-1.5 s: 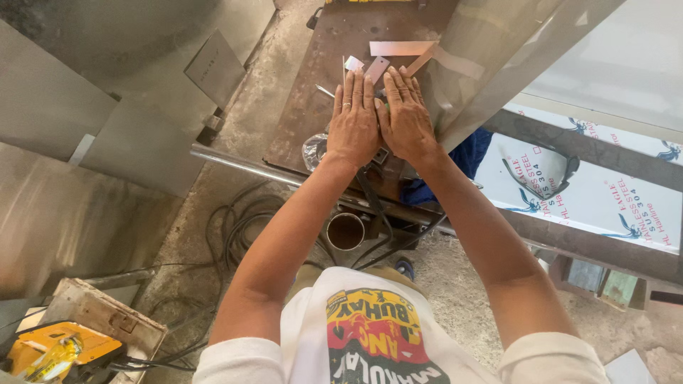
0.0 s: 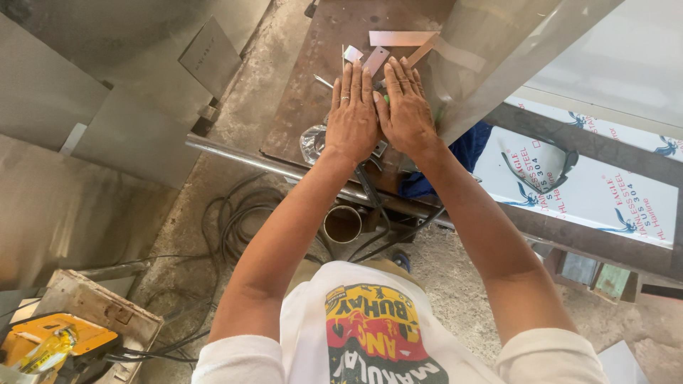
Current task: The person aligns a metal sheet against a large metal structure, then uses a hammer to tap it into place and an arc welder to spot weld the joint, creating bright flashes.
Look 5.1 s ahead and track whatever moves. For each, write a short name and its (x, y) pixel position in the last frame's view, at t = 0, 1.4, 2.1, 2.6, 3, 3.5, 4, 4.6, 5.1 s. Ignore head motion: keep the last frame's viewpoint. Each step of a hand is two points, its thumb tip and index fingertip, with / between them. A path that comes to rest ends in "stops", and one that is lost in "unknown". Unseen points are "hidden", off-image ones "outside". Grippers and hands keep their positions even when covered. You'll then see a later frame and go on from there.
black electrode holder with welding rod: (365, 179) (351, 166) (352, 191) (353, 196) (362, 194) (380, 197) (398, 198) (352, 160) (378, 183)
left hand: (374, 104)/(364, 69) (345, 181)/(340, 178) (347, 181)/(346, 183) (341, 173)/(348, 177) (338, 175)/(346, 176) (379, 207)/(378, 192) (357, 217)/(361, 193) (345, 185)/(344, 183) (352, 195)/(348, 189)
right hand: (378, 94)/(392, 65) (351, 182)/(363, 172) (337, 219)/(357, 177) (342, 227)/(361, 195) (340, 227)/(360, 188) (346, 238)/(359, 200) (344, 232)/(366, 191) (355, 179)/(351, 155) (366, 204)/(369, 198)

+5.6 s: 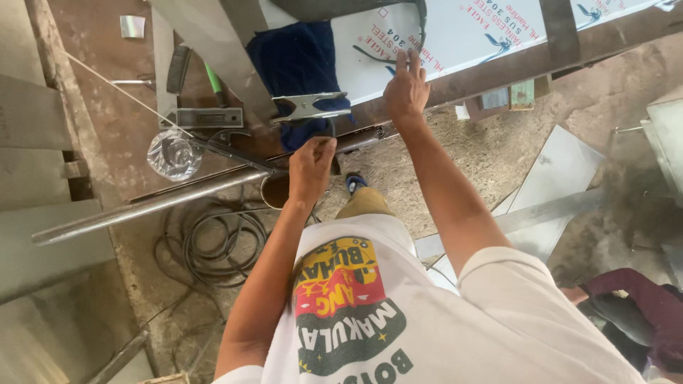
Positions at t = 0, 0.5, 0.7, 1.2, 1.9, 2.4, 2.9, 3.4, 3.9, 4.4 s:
black electrode holder with welding rod: (226, 148) (226, 148) (226, 148) (226, 148) (226, 148) (226, 148) (226, 148) (226, 148) (226, 148) (254, 100)
dark safety glasses: (403, 41) (437, 34) (450, 105) (416, 230) (423, 346) hidden hidden hidden hidden hidden
left hand: (333, 141)/(331, 140) (329, 138)/(326, 136) (319, 131)/(317, 132) (338, 136)/(357, 121) (257, 188)/(251, 180) outside outside outside outside (66, 298)/(66, 292)
right hand: (397, 77)/(401, 51) (436, 67)/(434, 71) (490, 76)/(485, 80) (343, 138)/(343, 157) (472, 144)/(479, 109) (583, 348)/(619, 358) (472, 371)/(468, 375) (375, 354)/(360, 350) (231, 166)/(229, 152) (262, 122)/(262, 105)

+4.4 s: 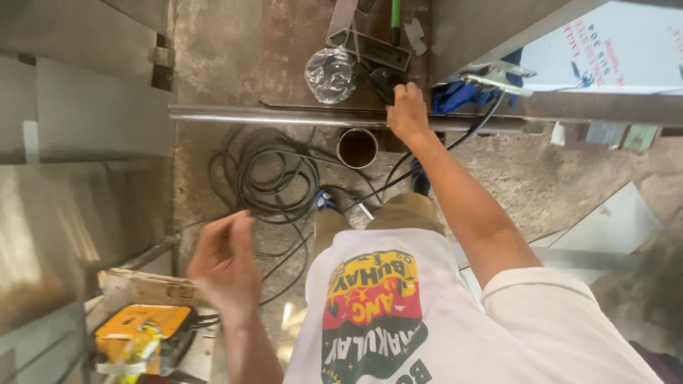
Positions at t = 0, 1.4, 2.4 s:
black electrode holder with welding rod: (388, 85) (567, 316) (475, 243)
left hand: (242, 221)/(241, 216) (514, 282)/(503, 276) (503, 36)/outside
right hand: (387, 108)/(395, 92) (497, 317)/(530, 297) (427, 226)/(446, 246)

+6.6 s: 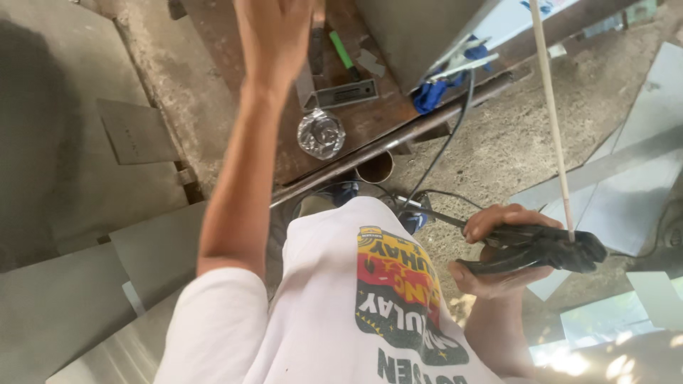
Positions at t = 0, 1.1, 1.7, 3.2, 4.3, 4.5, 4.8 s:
black electrode holder with welding rod: (539, 249) (410, 145) (414, 153) (630, 298) (546, 254) (541, 256) (551, 263)
yellow-handled hammer: hidden outside outside outside (561, 322) (553, 320) (554, 337)
left hand: (305, 1)/(311, 17) (286, 4)/outside (275, 14)/(266, 19) (618, 20)/outside (536, 290)/(534, 270) (533, 292)/(530, 273) (539, 306)/(531, 281)
right hand: (453, 264)/(517, 215) (373, 175)/(404, 140) (377, 181)/(409, 147) (532, 288)/(601, 261) (465, 255)/(549, 242) (464, 254)/(549, 237) (469, 266)/(557, 248)

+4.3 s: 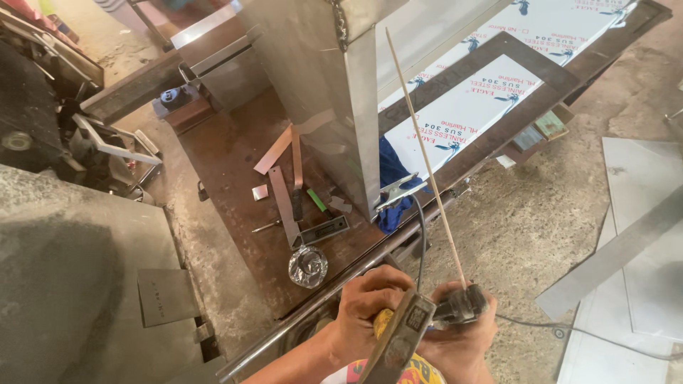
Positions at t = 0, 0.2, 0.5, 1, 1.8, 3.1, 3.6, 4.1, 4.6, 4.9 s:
black electrode holder with welding rod: (459, 307) (460, 311) (460, 312) (461, 315) (458, 317) (459, 313) (461, 315) (460, 315) (458, 322) (456, 331)
yellow-handled hammer: (393, 333) (388, 334) (377, 341) (370, 343) (369, 345) (367, 343) (369, 345) (368, 345) (360, 343) (341, 340)
left hand: (420, 330)/(412, 313) (419, 332)/(412, 317) (415, 339)/(407, 321) (412, 342)/(403, 326) (409, 345)/(401, 329) (412, 336)/(411, 324) (413, 340)/(409, 326) (410, 341)/(407, 327) (401, 348)/(403, 328) (385, 355)/(391, 328)
right hand: (397, 325)/(456, 296) (400, 327)/(458, 292) (399, 334)/(458, 298) (397, 335)/(454, 293) (395, 332)/(454, 300) (398, 331)/(455, 303) (396, 334)/(453, 300) (395, 335)/(450, 304) (395, 336)/(450, 306) (394, 338)/(437, 310)

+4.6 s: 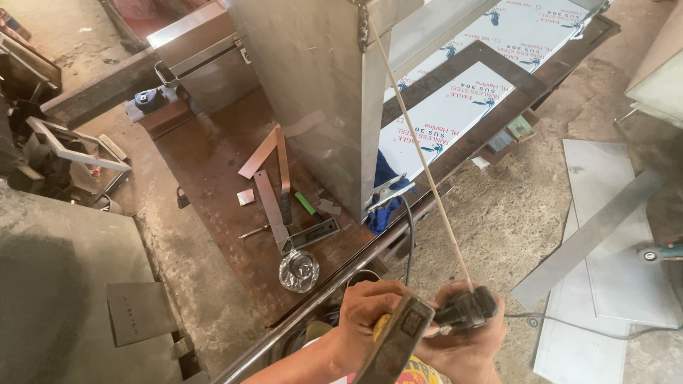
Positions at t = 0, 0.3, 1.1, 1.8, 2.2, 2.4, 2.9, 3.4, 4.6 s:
black electrode holder with welding rod: (466, 309) (465, 318) (430, 361) (447, 370) (490, 363) (498, 355) (479, 354) (471, 347) (460, 348)
yellow-handled hammer: (392, 336) (381, 336) (324, 361) (323, 297) (323, 258) (322, 239) (321, 194) (367, 339) (358, 336)
left hand: (422, 338)/(422, 319) (408, 346)/(411, 320) (340, 368)/(354, 335) (347, 271)/(343, 255) unknown
right hand: (405, 328)/(459, 294) (404, 330)/(445, 299) (382, 361)/(408, 330) (389, 376)/(441, 341) (421, 345)/(477, 326) (432, 342)/(483, 320) (409, 338)/(470, 316) (403, 356)/(458, 316) (397, 339)/(444, 322)

